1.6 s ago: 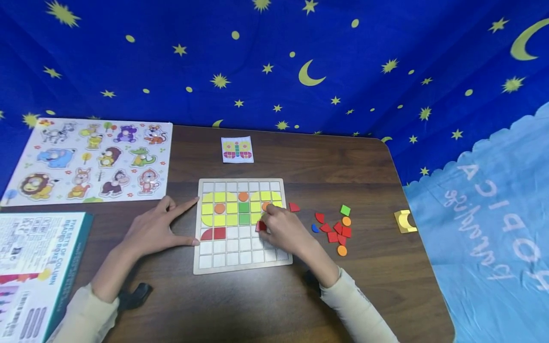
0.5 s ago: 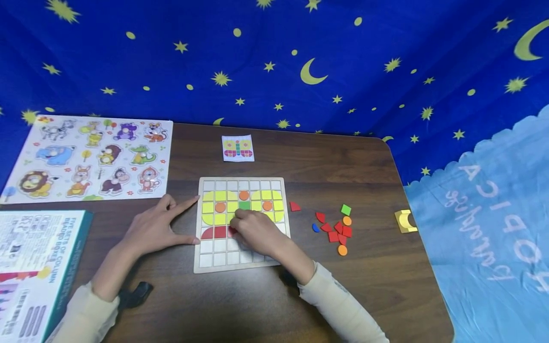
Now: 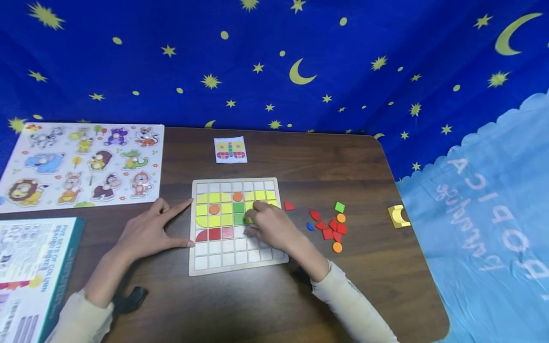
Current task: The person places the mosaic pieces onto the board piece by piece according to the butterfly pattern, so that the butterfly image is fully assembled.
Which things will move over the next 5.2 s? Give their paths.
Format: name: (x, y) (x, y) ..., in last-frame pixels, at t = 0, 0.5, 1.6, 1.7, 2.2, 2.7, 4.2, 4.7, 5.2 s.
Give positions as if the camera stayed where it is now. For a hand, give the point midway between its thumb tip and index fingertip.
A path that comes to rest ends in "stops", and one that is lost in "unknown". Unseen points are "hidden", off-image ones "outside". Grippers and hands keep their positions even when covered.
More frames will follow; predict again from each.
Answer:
green square tile: (340, 207) hidden (337, 206) (336, 205) (306, 209) (273, 219) (239, 232) stops
right hand: (244, 225) (308, 205) (336, 211) (336, 211) (306, 212) (270, 223) (237, 234) (274, 230) (319, 235)

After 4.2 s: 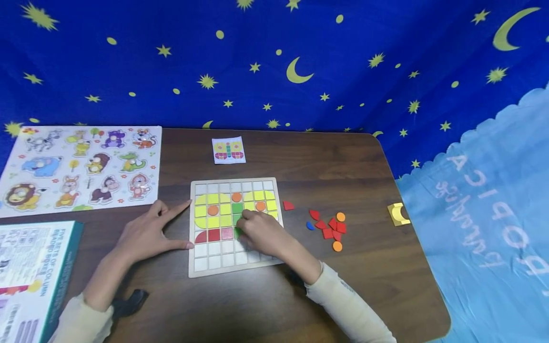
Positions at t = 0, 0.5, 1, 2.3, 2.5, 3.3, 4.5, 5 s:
red square tile: (328, 232) (328, 232) (328, 232) (308, 231) (291, 230) (254, 230) stops
right hand: (237, 235) (274, 230) (318, 235) (308, 233) (291, 232) (253, 233) (299, 226) (339, 228)

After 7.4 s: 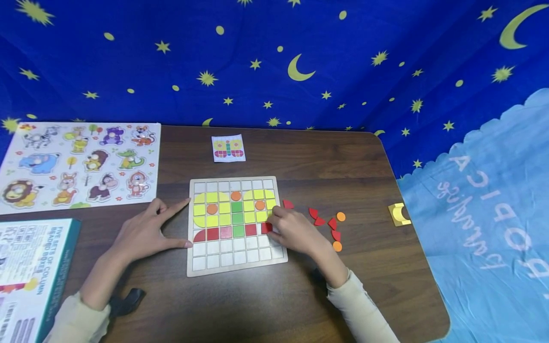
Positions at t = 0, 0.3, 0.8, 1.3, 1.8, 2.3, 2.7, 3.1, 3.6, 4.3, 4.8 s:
red quarter-circle tile: (288, 205) (288, 205) (288, 205) (288, 205) (288, 204) (287, 203) (287, 212) (277, 225) (273, 227) stops
right hand: (268, 230) (263, 230) (262, 230) (285, 209) (286, 208) (286, 207) (284, 216) (273, 229) (270, 230) (286, 224) (314, 214)

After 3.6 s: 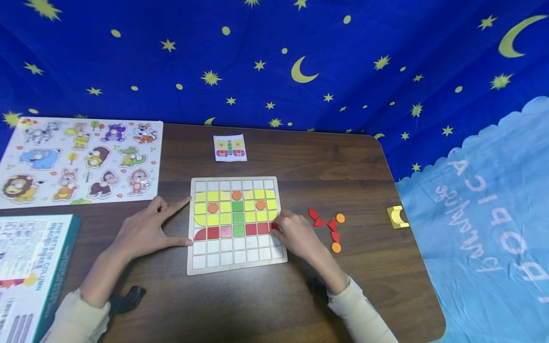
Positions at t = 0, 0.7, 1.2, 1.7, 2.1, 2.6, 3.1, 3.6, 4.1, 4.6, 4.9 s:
red quarter-circle tile: (313, 213) (313, 213) (313, 212) (313, 213) (307, 210) (268, 222) (230, 241) (202, 248) stops
right hand: (270, 230) (286, 224) (314, 215) (313, 216) (307, 214) (269, 225) (228, 243) (202, 249) (199, 246) (199, 247) (213, 246)

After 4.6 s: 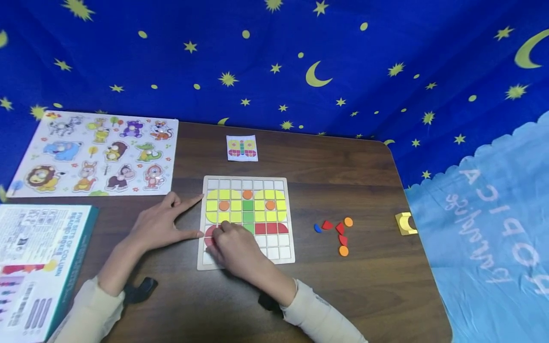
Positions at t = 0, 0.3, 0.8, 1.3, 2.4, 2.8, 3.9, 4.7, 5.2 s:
orange round tile: (348, 222) (348, 222) (348, 222) hidden (349, 221) (331, 215) (241, 241) (221, 244) (223, 243)
right hand: (209, 243) (223, 243) (280, 231) (328, 222) (347, 224) (330, 221) (238, 242) (218, 242) (257, 234)

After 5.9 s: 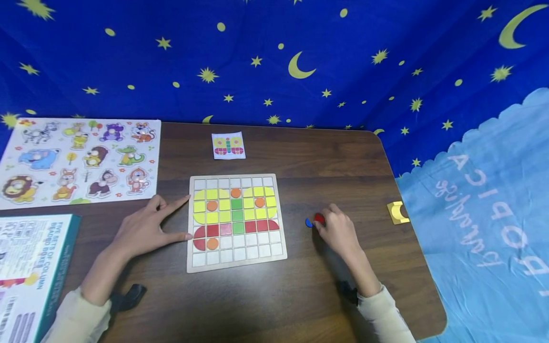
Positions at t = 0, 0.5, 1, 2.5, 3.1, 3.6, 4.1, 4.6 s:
red quarter-circle tile: (319, 218) (320, 218) (316, 219) (224, 242) stops
right hand: (316, 220) (316, 220) (312, 222) (222, 242) (224, 242) (270, 228) (303, 222) (307, 223)

